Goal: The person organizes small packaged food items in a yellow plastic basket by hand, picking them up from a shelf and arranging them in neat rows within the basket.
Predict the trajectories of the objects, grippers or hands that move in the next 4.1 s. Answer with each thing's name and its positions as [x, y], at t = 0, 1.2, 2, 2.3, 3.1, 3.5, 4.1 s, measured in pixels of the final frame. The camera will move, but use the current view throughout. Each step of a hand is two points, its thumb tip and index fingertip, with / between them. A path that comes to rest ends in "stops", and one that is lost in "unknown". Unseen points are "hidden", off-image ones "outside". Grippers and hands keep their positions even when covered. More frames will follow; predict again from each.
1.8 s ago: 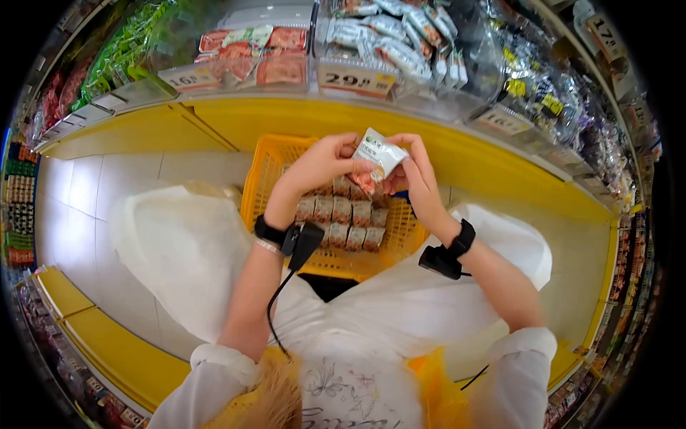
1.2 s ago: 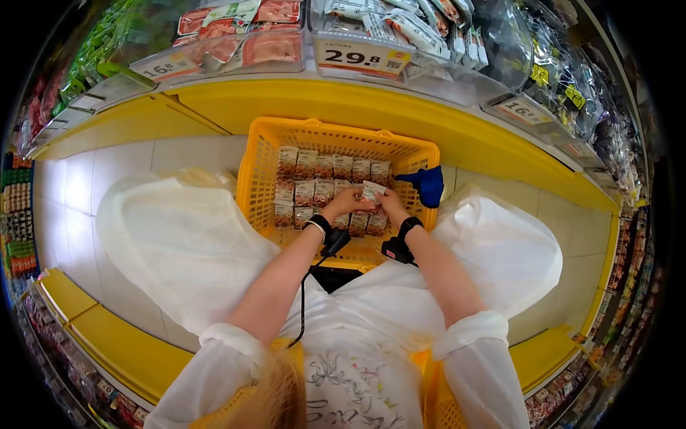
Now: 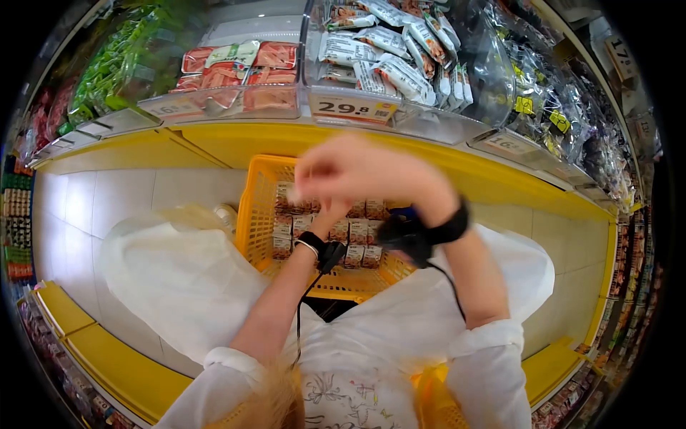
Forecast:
small white and red snack packet: hidden [245, 179] [274, 229] [281, 222] [299, 247] [283, 256] [283, 256]
left hand: [355, 187]/[355, 182] [290, 180]/[285, 152] [276, 225]/[277, 218] [265, 196]/[266, 195] [245, 169]/[244, 166] [258, 172]/[258, 167] [258, 180]/[258, 175]
right hand: [303, 194]/[311, 191] [260, 166]/[271, 158] [285, 230]/[288, 214] [282, 224]/[284, 221] [295, 245]/[302, 238] [229, 164]/[263, 164] [366, 62]/[370, 60]

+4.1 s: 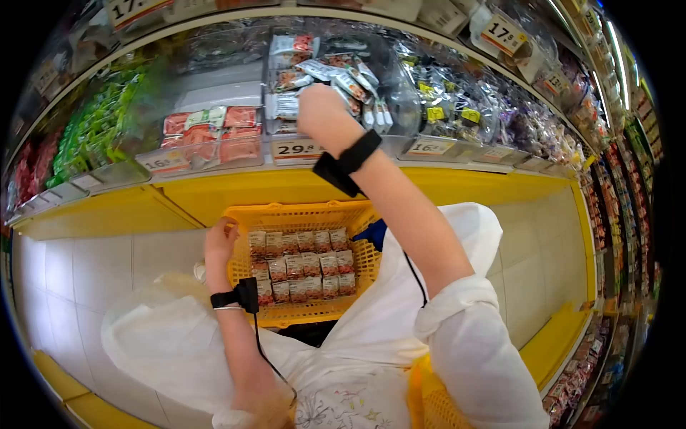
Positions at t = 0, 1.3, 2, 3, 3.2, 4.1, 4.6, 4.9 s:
small white and red snack packet: hidden [276, 234] [293, 236] [281, 286] [283, 286] [279, 292] stops
left hand: [234, 225]/[234, 222] [283, 243]/[285, 230] [281, 247]/[280, 257] [263, 245]/[260, 249] [269, 250]/[263, 253] [234, 227]/[232, 228] stops
right hand: [307, 113]/[310, 111] [288, 213]/[280, 209] [299, 219]/[299, 221] [284, 288]/[284, 284] [286, 286]/[284, 284] [320, 124]/[309, 109] [322, 133]/[320, 123] [345, 142]/[346, 123]

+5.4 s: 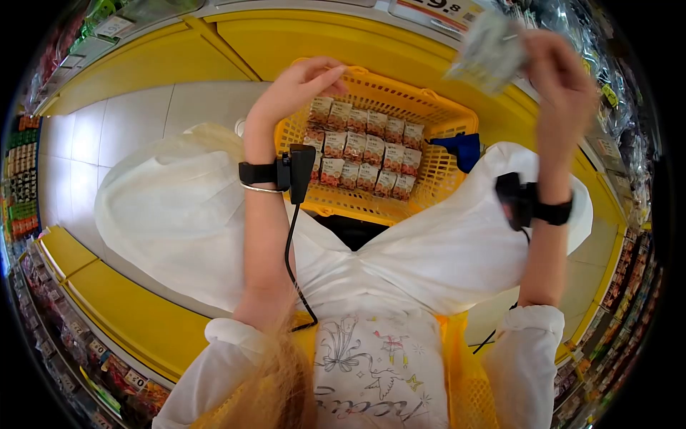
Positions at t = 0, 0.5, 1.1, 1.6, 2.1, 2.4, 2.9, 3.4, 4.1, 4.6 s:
small white and red snack packet: [488, 51] [388, 130] [354, 105] [387, 92] [367, 114] [362, 113] [354, 114] [348, 111] [359, 133] [357, 172]
left hand: [338, 71]/[341, 67] [375, 146]/[391, 123] [358, 90]/[358, 93] [368, 91]/[371, 70] [359, 90]/[358, 81] [357, 82]/[356, 73] [352, 88]/[348, 83] [346, 86]/[344, 82] [314, 84]/[314, 78] [312, 88]/[313, 79]
right hand: [531, 44]/[526, 38] [404, 102]/[402, 113] [384, 106]/[380, 91] [400, 98]/[400, 91] [377, 111]/[374, 110] [380, 105]/[372, 111] [361, 94]/[354, 104] [369, 86]/[349, 98] [366, 126]/[367, 119] [362, 167]/[365, 157]

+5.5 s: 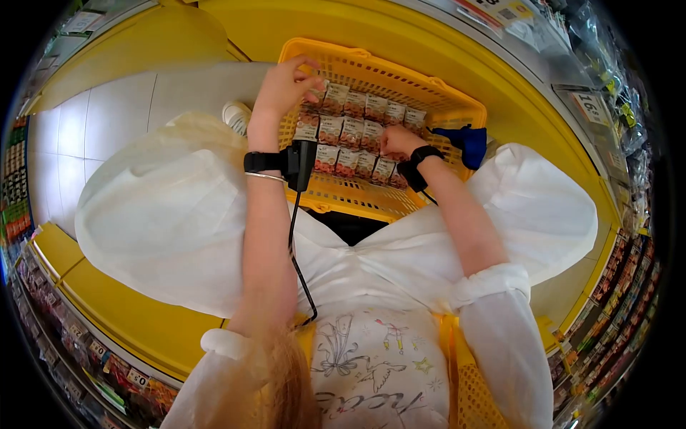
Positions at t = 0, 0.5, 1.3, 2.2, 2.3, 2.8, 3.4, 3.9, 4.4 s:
small white and orange snack packet: hidden hidden outside [426, 44] [428, 60] [415, 112] [403, 124] [389, 116] [385, 119]
left hand: [318, 76]/[319, 65] [328, 81]/[332, 70] [336, 82]/[339, 68] [389, 17]/[415, 16] [410, 37]/[423, 36] [417, 130]/[409, 102] [401, 133]/[385, 137] [387, 122]/[370, 132] [373, 139]/[375, 136]
right hand: [382, 146]/[387, 151] [441, 192]/[448, 170] outside [478, 49]/[475, 31] [457, 47]/[457, 62] [436, 82]/[438, 105] [414, 96]/[417, 103] [402, 93]/[398, 102] [400, 111]/[396, 112]

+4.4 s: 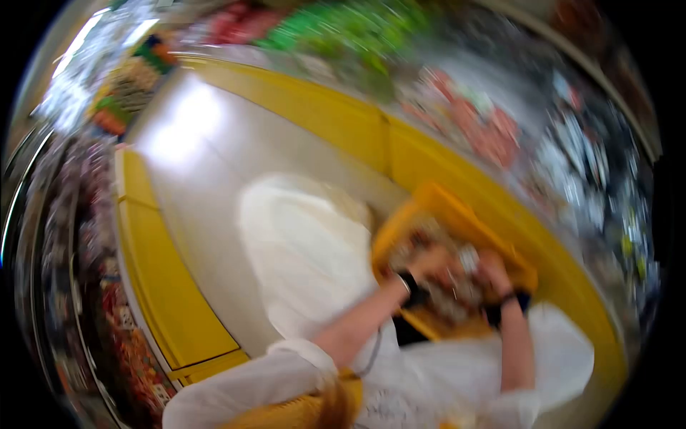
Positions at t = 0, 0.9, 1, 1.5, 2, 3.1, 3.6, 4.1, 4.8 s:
small white and orange snack packet: [465, 262] [436, 292] stops
small white and orange snack packet: hidden hidden hidden hidden hidden [611, 209] [538, 249] [472, 280] [448, 304]
left hand: [452, 272]/[454, 271] [426, 294]/[427, 293] [429, 295]/[429, 296] [430, 289]/[431, 289] [458, 280]/[457, 277] [508, 261]/[515, 258] [529, 237]/[528, 228] [476, 268]/[472, 270] [441, 301]/[444, 303]
right hand: [477, 260]/[473, 261] [444, 294]/[447, 295] [444, 293]/[447, 293] [457, 268]/[465, 258] [598, 182]/[602, 170] [620, 209]/[617, 176] [536, 262]/[545, 245] [474, 281]/[477, 272] [454, 303]/[458, 306]

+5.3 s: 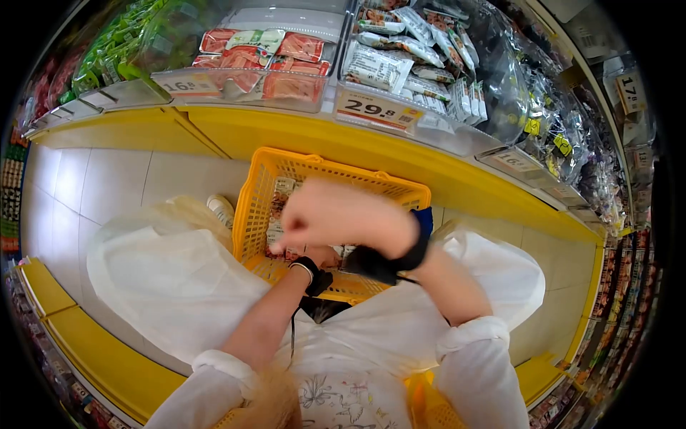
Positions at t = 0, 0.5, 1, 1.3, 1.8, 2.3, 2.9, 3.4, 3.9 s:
small white and orange snack packet: [377, 68] [369, 62] [486, 101] [427, 189] [390, 218] [376, 239] [370, 258] [368, 259] [370, 276]
left hand: [333, 253]/[336, 250] [344, 243]/[346, 233] [383, 204]/[396, 194] [384, 204]/[418, 190] [385, 184]/[383, 185] [367, 220]/[364, 219] [327, 232]/[323, 228] [326, 226]/[322, 222] [339, 170]/[344, 156]
right hand: [293, 237]/[306, 229] [376, 70]/[375, 41] [490, 56]/[460, 55] [444, 134]/[424, 127] [396, 222]/[401, 210] [377, 221]/[387, 221] [375, 248]/[379, 249] [375, 252]/[379, 252] [357, 183]/[354, 165]

